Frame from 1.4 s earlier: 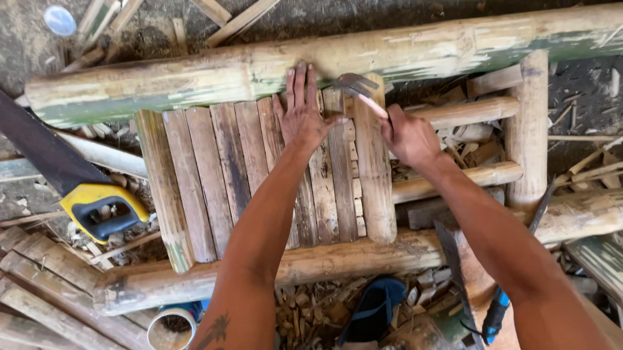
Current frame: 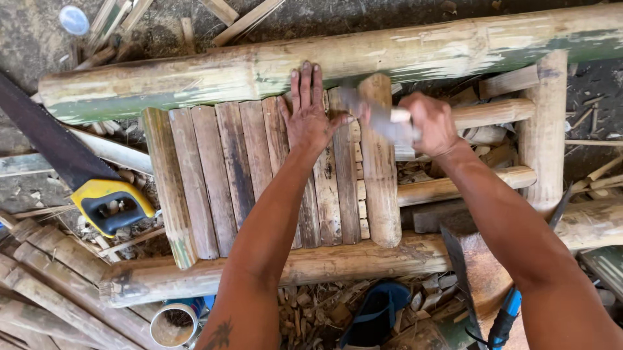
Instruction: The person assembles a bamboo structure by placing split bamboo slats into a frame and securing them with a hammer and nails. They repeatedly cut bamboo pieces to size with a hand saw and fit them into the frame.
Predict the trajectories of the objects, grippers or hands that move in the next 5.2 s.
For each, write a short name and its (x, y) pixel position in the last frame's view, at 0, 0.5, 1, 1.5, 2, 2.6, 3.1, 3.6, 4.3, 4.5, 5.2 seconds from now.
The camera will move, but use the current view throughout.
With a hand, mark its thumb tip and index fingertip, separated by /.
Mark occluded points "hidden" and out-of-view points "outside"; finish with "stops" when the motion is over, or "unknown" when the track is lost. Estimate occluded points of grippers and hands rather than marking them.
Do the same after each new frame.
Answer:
claw hammer: (389, 119) (398, 94) (337, 207) (317, 215) (317, 215) (317, 215) (317, 215) (317, 215) (317, 215) (317, 215) (315, 207)
thin split bamboo slat: hidden hidden hidden hidden outside outside (592, 330) (579, 324) outside (458, 220) (388, 165)
left hand: (350, 120)/(317, 65) (352, 117)/(316, 64) (348, 173)/(355, 163) (496, 309)/(505, 296) outside outside outside outside (539, 269)/(530, 274) (431, 166)/(426, 170) (374, 204)/(365, 196)
right hand: (395, 108)/(406, 104) (404, 114)/(412, 113) (364, 220)/(362, 202) (619, 334)/outside outside outside/(572, 339) (563, 311)/(563, 307) (582, 312)/(580, 310) (561, 315)/(586, 307) (489, 249)/(496, 222) (385, 243)/(403, 216)

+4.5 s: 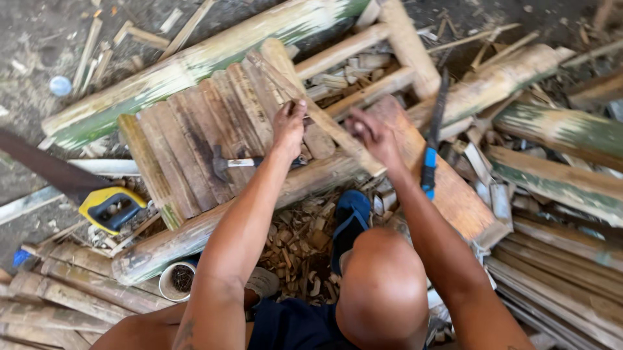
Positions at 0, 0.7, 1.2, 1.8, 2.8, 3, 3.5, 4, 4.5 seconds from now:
claw hammer: (251, 162) (254, 174) (253, 189) stops
blue-handled machete: (433, 136) (433, 136) (433, 136) (433, 136) (433, 136) (447, 150) (388, 116) (382, 115) (401, 104)
thin split bamboo slat: (316, 115) (284, 117) (281, 116) (288, 123) (289, 126) (292, 128) (336, 156) (347, 155) (382, 147)
left hand: (305, 102)/(308, 109) (297, 156)/(293, 157) (291, 166)/(308, 154) (303, 173)/(314, 164) (306, 178)/(315, 165) (332, 168)/(336, 153) (386, 141)/(372, 129) (354, 160)/(343, 141) (358, 185)/(354, 175)
right hand: (354, 131)/(350, 111) (314, 179)/(318, 155) (313, 170)/(315, 155) (322, 161)/(322, 154) (398, 161)/(402, 150) (429, 189)/(449, 171) (399, 170)/(408, 153) (399, 164)/(410, 153) (406, 158)/(417, 149)

